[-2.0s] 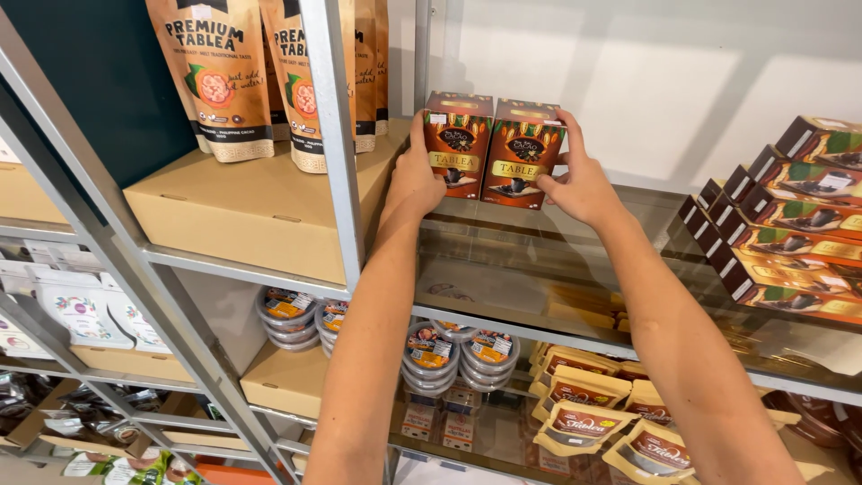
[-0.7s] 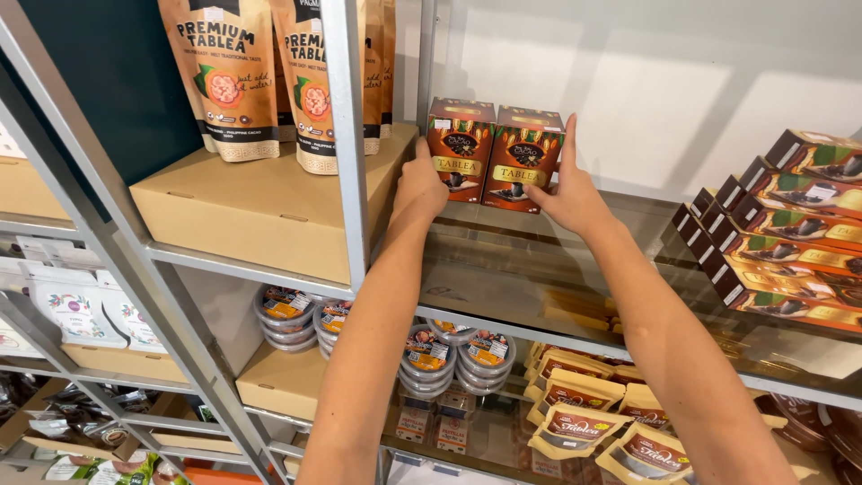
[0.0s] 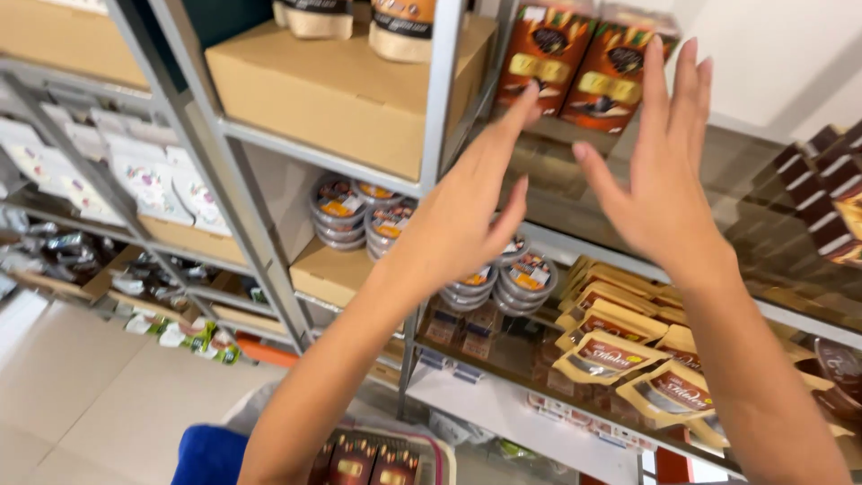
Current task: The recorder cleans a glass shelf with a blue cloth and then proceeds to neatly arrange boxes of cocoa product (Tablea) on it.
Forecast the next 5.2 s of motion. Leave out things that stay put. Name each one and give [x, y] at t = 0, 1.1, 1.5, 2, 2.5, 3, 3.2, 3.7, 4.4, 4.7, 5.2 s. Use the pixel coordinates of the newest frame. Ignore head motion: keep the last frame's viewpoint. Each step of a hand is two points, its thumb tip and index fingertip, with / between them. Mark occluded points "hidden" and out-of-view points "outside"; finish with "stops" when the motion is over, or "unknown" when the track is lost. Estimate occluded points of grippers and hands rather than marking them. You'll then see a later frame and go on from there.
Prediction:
brown Tablea cocoa box: hidden [286, 455] [299, 465] [311, 459] [311, 445] [410, 368] [500, 327] [635, 163] [629, 158] stops
brown Tablea cocoa box: hidden [386, 456] [397, 464] [401, 478] [442, 464] [606, 427] [732, 325] [789, 162] [760, 179] [767, 174] [764, 171]
left hand: [515, 181]/[513, 85] outside/[252, 432] outside/[279, 426] [295, 443]/[298, 430] [300, 436]/[308, 411] [397, 439]/[429, 289] [496, 414]/[517, 213] [681, 181]/[654, 53] [690, 167]/[619, 107] [684, 146]/[581, 53] [621, 224]/[572, 136]
right hand: [576, 158]/[661, 58] [395, 483]/[422, 441] [400, 468]/[430, 437] [399, 477]/[413, 452] [449, 466]/[459, 439] [659, 434]/[634, 368] [809, 335]/[763, 276] outside/[843, 108] [845, 118]/[804, 167] outside/[850, 140] [744, 240]/[829, 159]

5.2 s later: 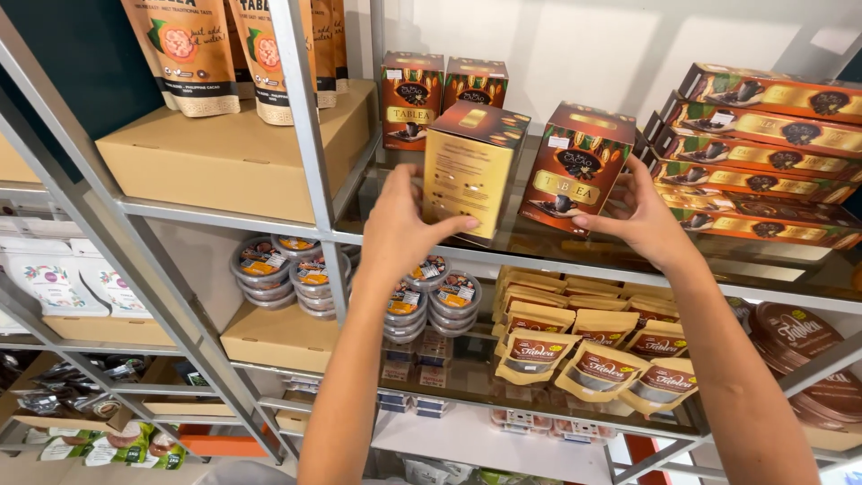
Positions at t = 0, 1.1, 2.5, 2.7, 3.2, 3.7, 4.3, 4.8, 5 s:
brown Tablea cocoa box: [471, 171] [520, 172] [530, 157] [537, 154] [540, 150] [537, 147] [542, 139] [540, 126] [538, 122]
brown Tablea cocoa box: [576, 168] [599, 166] [610, 160] [612, 159] [612, 158] [612, 154] [610, 146] [603, 131] [599, 128]
left hand: [477, 224]/[429, 167] [526, 211]/[485, 159] [538, 184]/[504, 105] [544, 180]/[510, 104] [540, 180]/[514, 101] [504, 155]/[533, 104] [522, 143]/[536, 103] [514, 126]/[530, 94] [513, 120]/[531, 89]
right hand: [580, 220]/[620, 153] [599, 216]/[647, 146] [612, 198]/[638, 134] [619, 198]/[636, 131] [619, 197]/[636, 131] [626, 178]/[633, 103] [628, 163]/[625, 109] [628, 124]/[625, 102] [625, 120]/[623, 98]

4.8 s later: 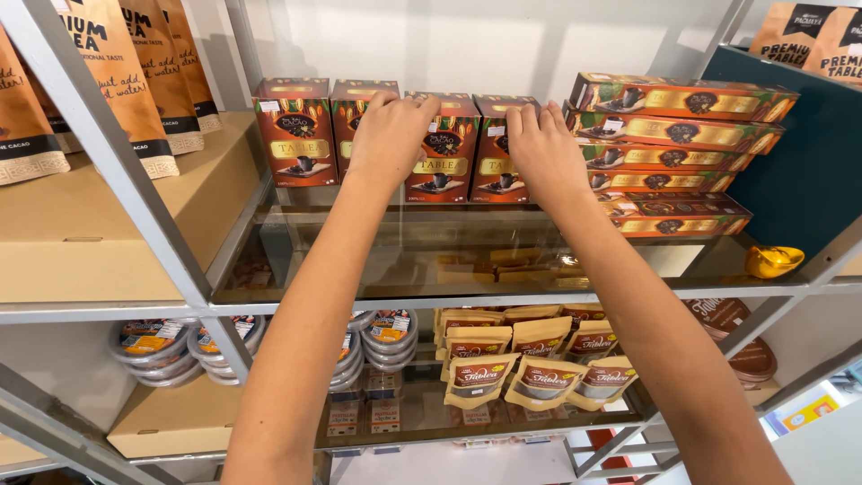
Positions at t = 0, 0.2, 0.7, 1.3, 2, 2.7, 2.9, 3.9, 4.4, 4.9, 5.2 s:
left hand: [414, 150]/[424, 116] [412, 144]/[424, 110] [413, 139]/[427, 95] [409, 148]/[421, 96] [408, 149]/[402, 101] [423, 143]/[423, 92] [422, 141]/[422, 92] [424, 150]/[427, 85] [423, 149]/[424, 90] [422, 148]/[424, 91] [428, 150]/[427, 83]
right hand: [529, 138]/[522, 117] [525, 134]/[520, 112] [517, 127]/[513, 105] [463, 155]/[458, 93] [449, 149]/[461, 88] [476, 153]/[474, 92] [474, 154]/[473, 92] [475, 150]/[474, 89] [476, 150]/[474, 90] [478, 150]/[475, 90] [480, 149]/[486, 89]

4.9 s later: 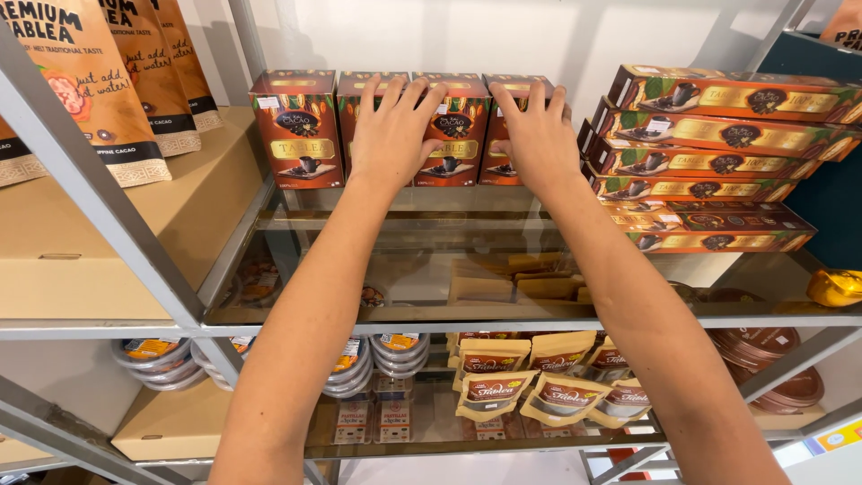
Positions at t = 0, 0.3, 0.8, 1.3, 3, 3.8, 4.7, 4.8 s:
brown Tablea cocoa box: [516, 129] [518, 130] [516, 127] [521, 127] [533, 142] stops
left hand: [436, 146]/[439, 82] [442, 148]/[443, 73] [439, 149]/[442, 65] [438, 145]/[444, 73] outside outside outside outside
right hand: [498, 148]/[497, 81] [501, 147]/[509, 80] [500, 141]/[509, 83] [504, 141]/[516, 85] outside outside outside outside

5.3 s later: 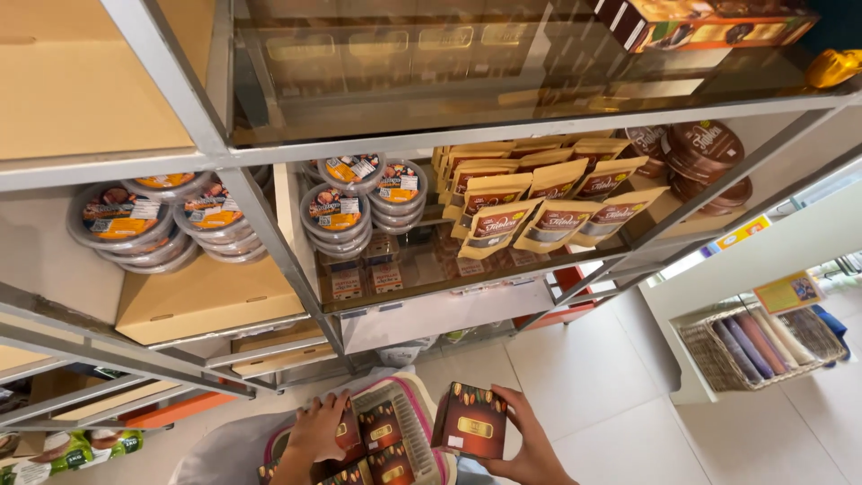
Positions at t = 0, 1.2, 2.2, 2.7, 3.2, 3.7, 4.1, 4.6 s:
brown Tablea cocoa box: [339, 431] [550, 271] [414, 34] outside outside outside outside outside
brown Tablea cocoa box: [471, 420] [658, 278] [531, 21] outside [525, 1] outside outside outside
left hand: [341, 457]/[345, 388] [542, 361]/[585, 175] [441, 3]/outside [462, 63]/outside [429, 74]/outside [348, 47]/outside [318, 29]/outside [318, 23]/outside
right hand: [481, 458]/[491, 388] [671, 337]/[753, 180] outside outside [534, 44]/outside [452, 30]/outside [408, 4]/outside outside

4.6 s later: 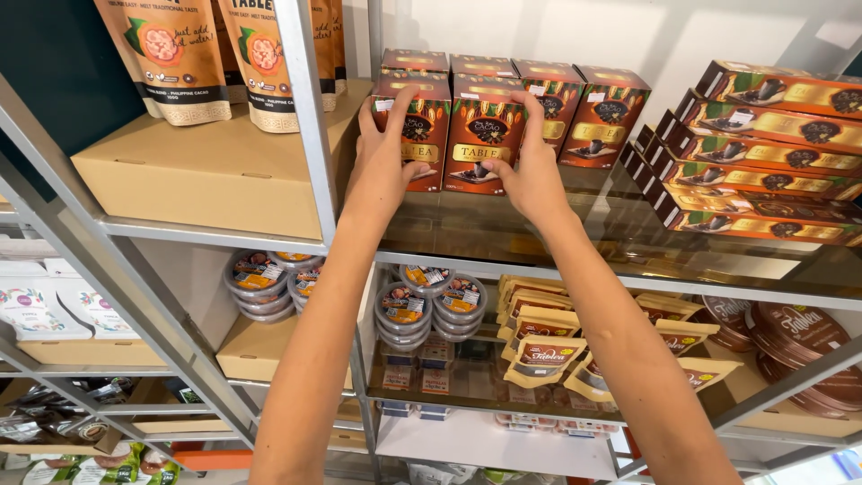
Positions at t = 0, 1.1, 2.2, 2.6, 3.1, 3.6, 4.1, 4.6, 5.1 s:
brown Tablea cocoa box: [411, 132] [415, 130] [414, 127] [413, 129] [412, 127] [411, 128] [413, 126] [413, 180] hidden
brown Tablea cocoa box: [485, 136] [487, 133] [487, 133] [489, 134] [487, 132] [487, 132] [488, 130] [492, 162] hidden
left hand: [424, 174]/[413, 90] [425, 177]/[370, 83] [421, 176]/[367, 79] [419, 175]/[366, 80] [420, 174]/[365, 79] [415, 176]/[356, 83] [415, 175]/[355, 84] [375, 340]/[309, 292] outside
right hand: [484, 161]/[517, 96] [490, 175]/[515, 141] [491, 173]/[518, 143] [493, 173]/[516, 142] [491, 172]/[518, 140] [490, 172]/[518, 139] [490, 171]/[521, 132] [527, 221]/[596, 150] [420, 417]/[444, 362]

